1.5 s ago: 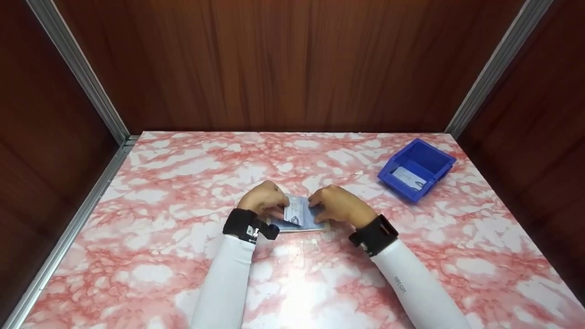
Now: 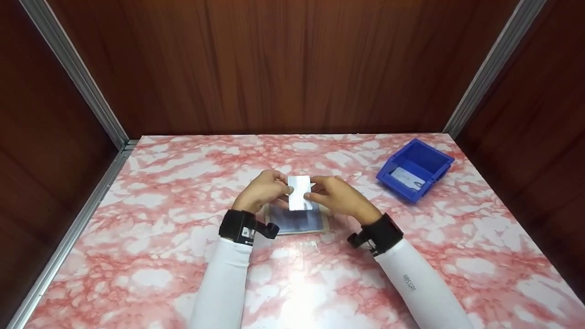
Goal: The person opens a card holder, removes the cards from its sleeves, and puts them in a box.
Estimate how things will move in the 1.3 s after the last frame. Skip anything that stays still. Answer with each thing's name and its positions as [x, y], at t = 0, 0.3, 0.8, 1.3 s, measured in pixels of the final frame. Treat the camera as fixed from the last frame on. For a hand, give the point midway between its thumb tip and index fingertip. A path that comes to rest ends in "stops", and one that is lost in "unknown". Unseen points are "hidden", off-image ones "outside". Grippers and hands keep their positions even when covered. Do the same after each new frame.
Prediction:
pale blue-white card: [299, 193] [303, 191] [305, 188] [345, 164]
right hand: [309, 189] [311, 187] [314, 181] [357, 158]

